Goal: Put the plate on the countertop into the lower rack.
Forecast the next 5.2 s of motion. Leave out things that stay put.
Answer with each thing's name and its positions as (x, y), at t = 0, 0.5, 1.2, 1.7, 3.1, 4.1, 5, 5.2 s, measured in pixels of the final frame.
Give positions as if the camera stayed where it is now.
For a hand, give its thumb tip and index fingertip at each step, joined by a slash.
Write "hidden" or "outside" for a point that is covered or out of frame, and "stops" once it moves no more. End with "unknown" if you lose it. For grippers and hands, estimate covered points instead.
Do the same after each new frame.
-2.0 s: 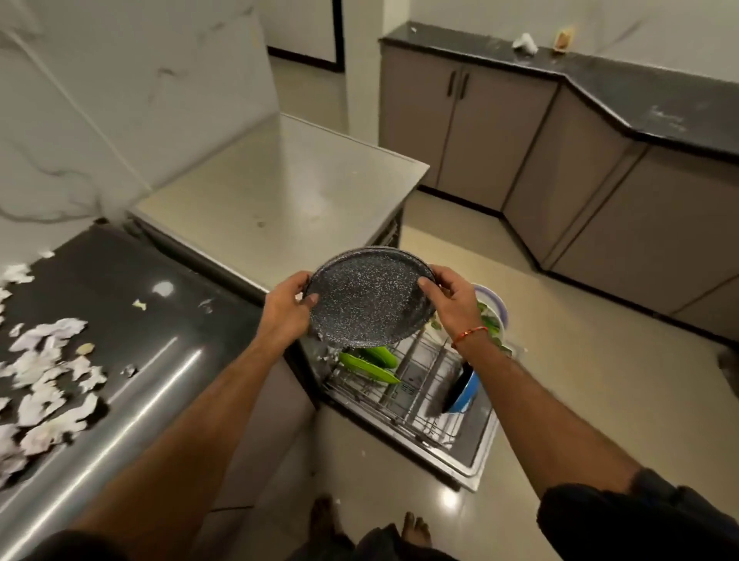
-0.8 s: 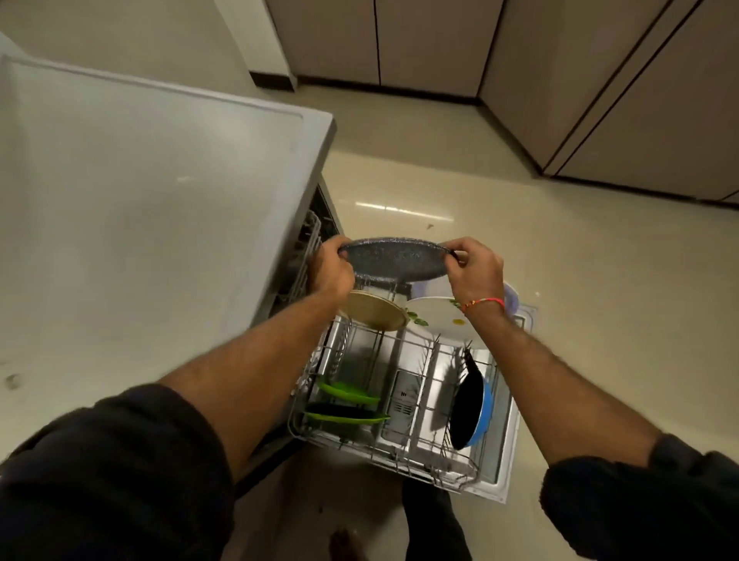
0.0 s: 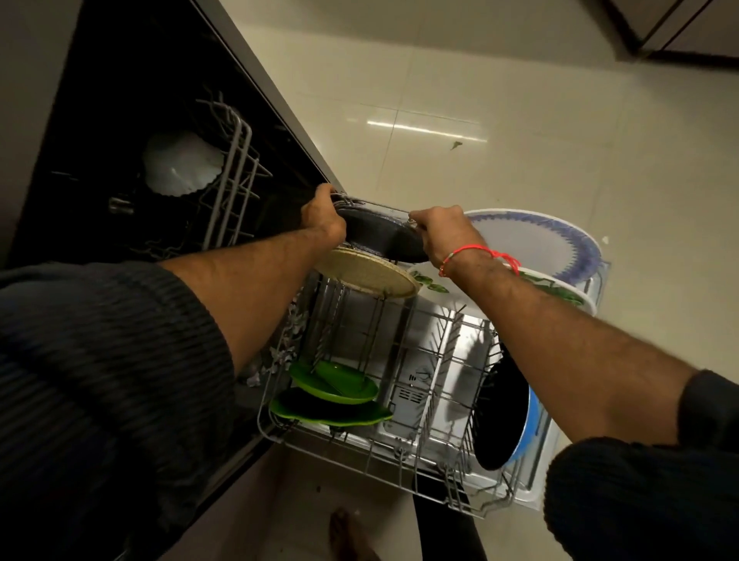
dark speckled plate: (379, 232) (363, 224) stops
left hand: (331, 222)/(332, 189) (308, 271)/(309, 242) unknown
right hand: (430, 232)/(411, 225) (439, 269)/(416, 242) unknown

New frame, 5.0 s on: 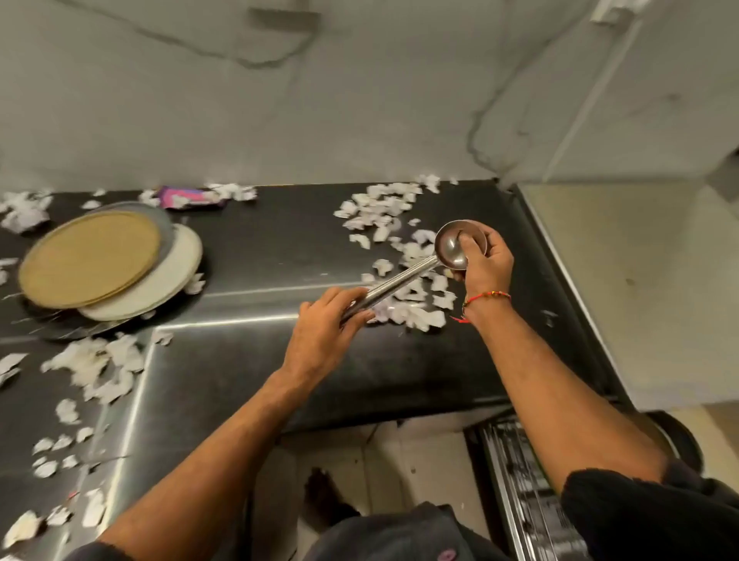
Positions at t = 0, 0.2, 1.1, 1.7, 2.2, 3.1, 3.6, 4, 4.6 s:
steel ladle: (410, 273) (555, 325) outside (651, 544) (612, 517) (600, 520) (585, 518) (560, 515) (614, 526)
left hand: (380, 317)/(375, 295) (499, 352)/(500, 339) outside (608, 540)/(604, 531) (577, 520)/(576, 520) (554, 524)/(571, 520) (556, 524)/(558, 526) (538, 521)/(534, 518) (594, 523)/(600, 523)
right hand: (474, 243)/(474, 232) (617, 303)/(622, 292) outside (624, 548)/(638, 545) (592, 520)/(593, 513) (601, 553)/(598, 537) (593, 551)/(596, 542) (592, 549)/(595, 539) (614, 547)/(613, 532)

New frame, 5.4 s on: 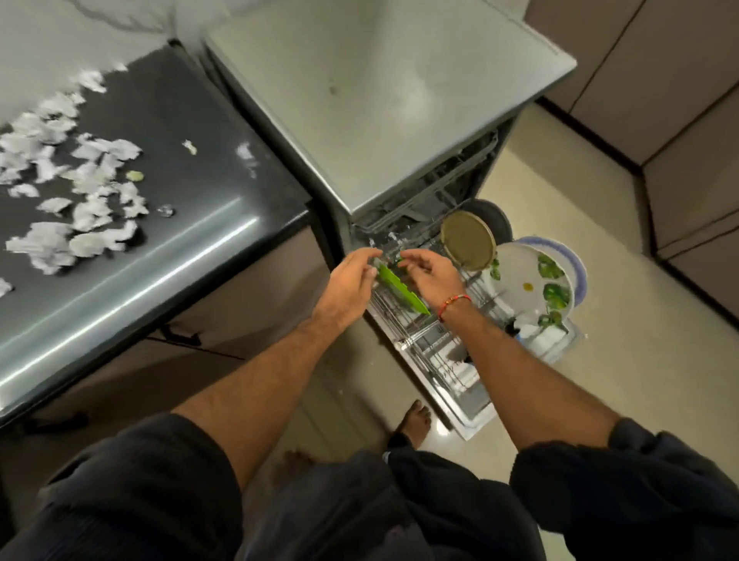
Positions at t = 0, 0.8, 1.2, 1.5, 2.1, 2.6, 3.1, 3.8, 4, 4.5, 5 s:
tan speckled plate: hidden outside outside outside outside outside (202, 155) (472, 231) (463, 250) (431, 264) (427, 264)
left hand: (362, 268)/(372, 253) outside outside outside outside outside (104, 132)/(144, 154) (462, 196)/(431, 187) (447, 226)/(435, 217) (416, 242)/(410, 243) (408, 250)/(411, 249)
right hand: (404, 268)/(394, 256) outside outside outside outside outside (244, 171)/(239, 156) (496, 258)/(496, 250) (481, 276)/(477, 265) (447, 291)/(440, 276) (443, 297)/(434, 275)

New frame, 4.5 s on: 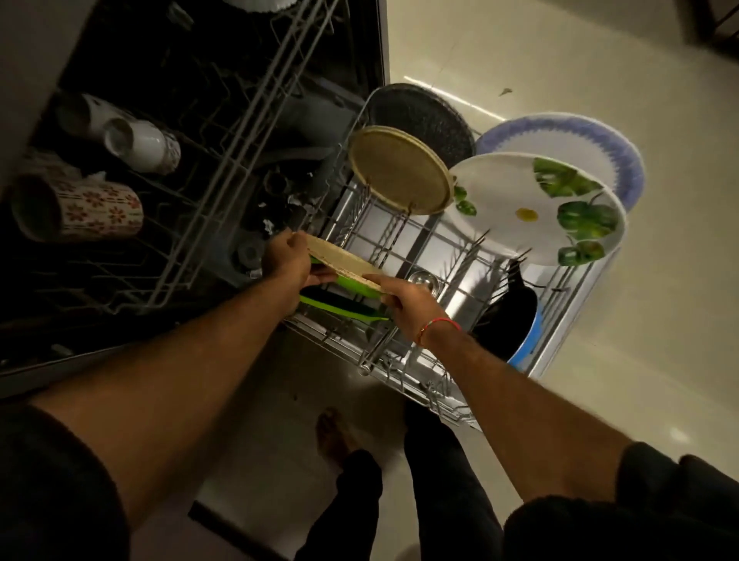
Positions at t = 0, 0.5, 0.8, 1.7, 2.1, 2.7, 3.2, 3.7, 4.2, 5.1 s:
left hand: (299, 236)/(296, 235) (298, 251)/(306, 240) (284, 270)/(281, 249) outside unknown
right hand: (391, 301)/(369, 277) (389, 306)/(362, 271) (391, 301)/(371, 266) outside unknown

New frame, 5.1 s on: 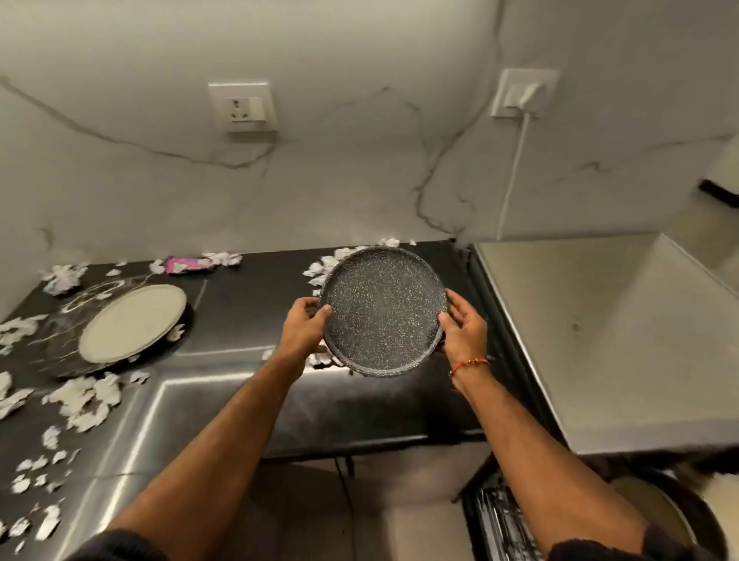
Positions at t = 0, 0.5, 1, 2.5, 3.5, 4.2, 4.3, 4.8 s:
gray speckled plate: (382, 310) (519, 428) (692, 528) (645, 539) (641, 529) stops
left hand: (331, 309)/(325, 305) (459, 395)/(455, 384) (611, 464)/(620, 453) (625, 491)/(630, 494) (644, 534)/(652, 519) (426, 441)/(428, 411) (363, 433)/(361, 404) (174, 447)/(167, 418)
right hand: (445, 321)/(450, 296) (609, 468)/(627, 444) outside outside outside (483, 454)/(465, 422) (431, 444)/(412, 414) (253, 410)/(242, 382)

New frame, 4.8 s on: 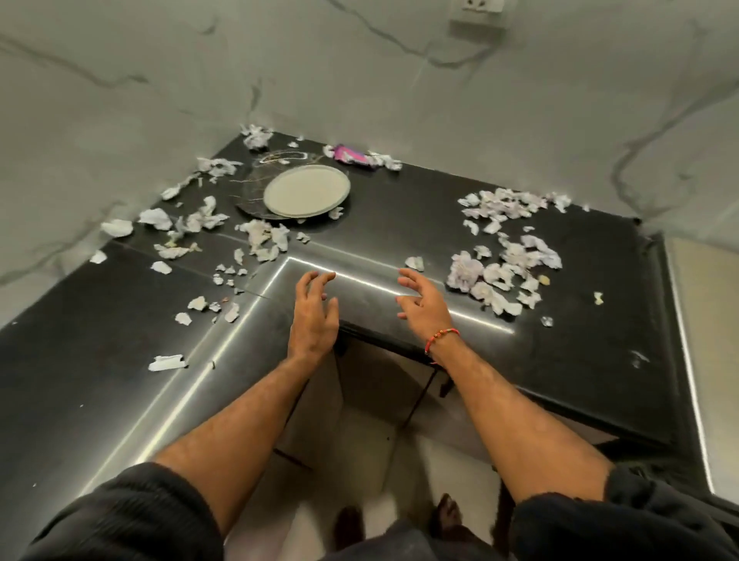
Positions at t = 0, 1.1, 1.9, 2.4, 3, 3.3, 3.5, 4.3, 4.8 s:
off-white plate: (306, 191) (308, 187) (400, 198) (589, 279) outside outside outside outside outside
left hand: (332, 301)/(333, 276) (280, 226)/(279, 212) (359, 165)/(361, 164) (561, 237)/(563, 243) outside outside outside (709, 555)/outside (686, 544)/(694, 534)
right hand: (401, 299)/(398, 272) (317, 203)/(325, 194) (445, 178)/(449, 171) (668, 313)/(683, 304) outside outside outside outside outside

